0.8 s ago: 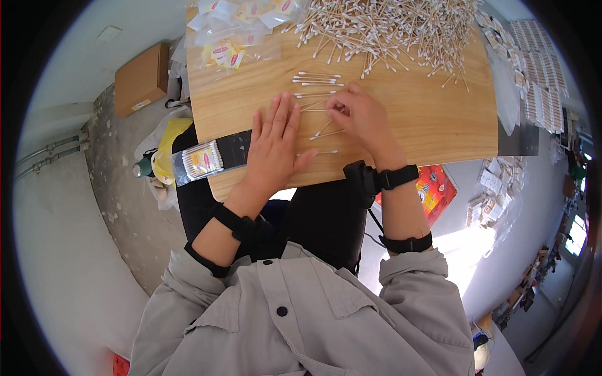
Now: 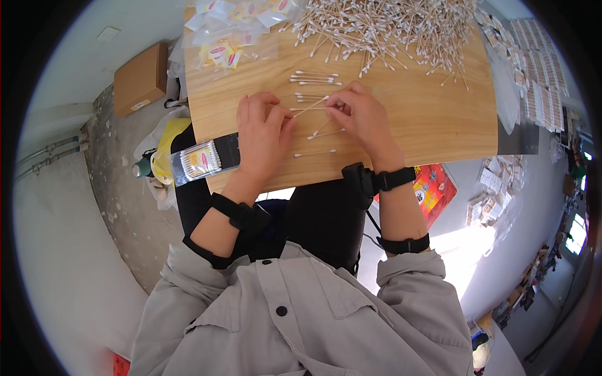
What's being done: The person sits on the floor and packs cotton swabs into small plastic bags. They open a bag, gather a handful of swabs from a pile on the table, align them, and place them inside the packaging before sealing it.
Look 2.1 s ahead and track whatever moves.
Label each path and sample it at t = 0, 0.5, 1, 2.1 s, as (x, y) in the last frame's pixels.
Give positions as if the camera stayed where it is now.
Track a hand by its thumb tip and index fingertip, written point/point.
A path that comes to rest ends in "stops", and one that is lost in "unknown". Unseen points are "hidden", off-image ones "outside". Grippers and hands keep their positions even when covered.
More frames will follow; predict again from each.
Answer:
right hand: (332, 109)/(333, 104) (348, 113)/(347, 104) (345, 115)/(345, 111) (335, 110)/(342, 107)

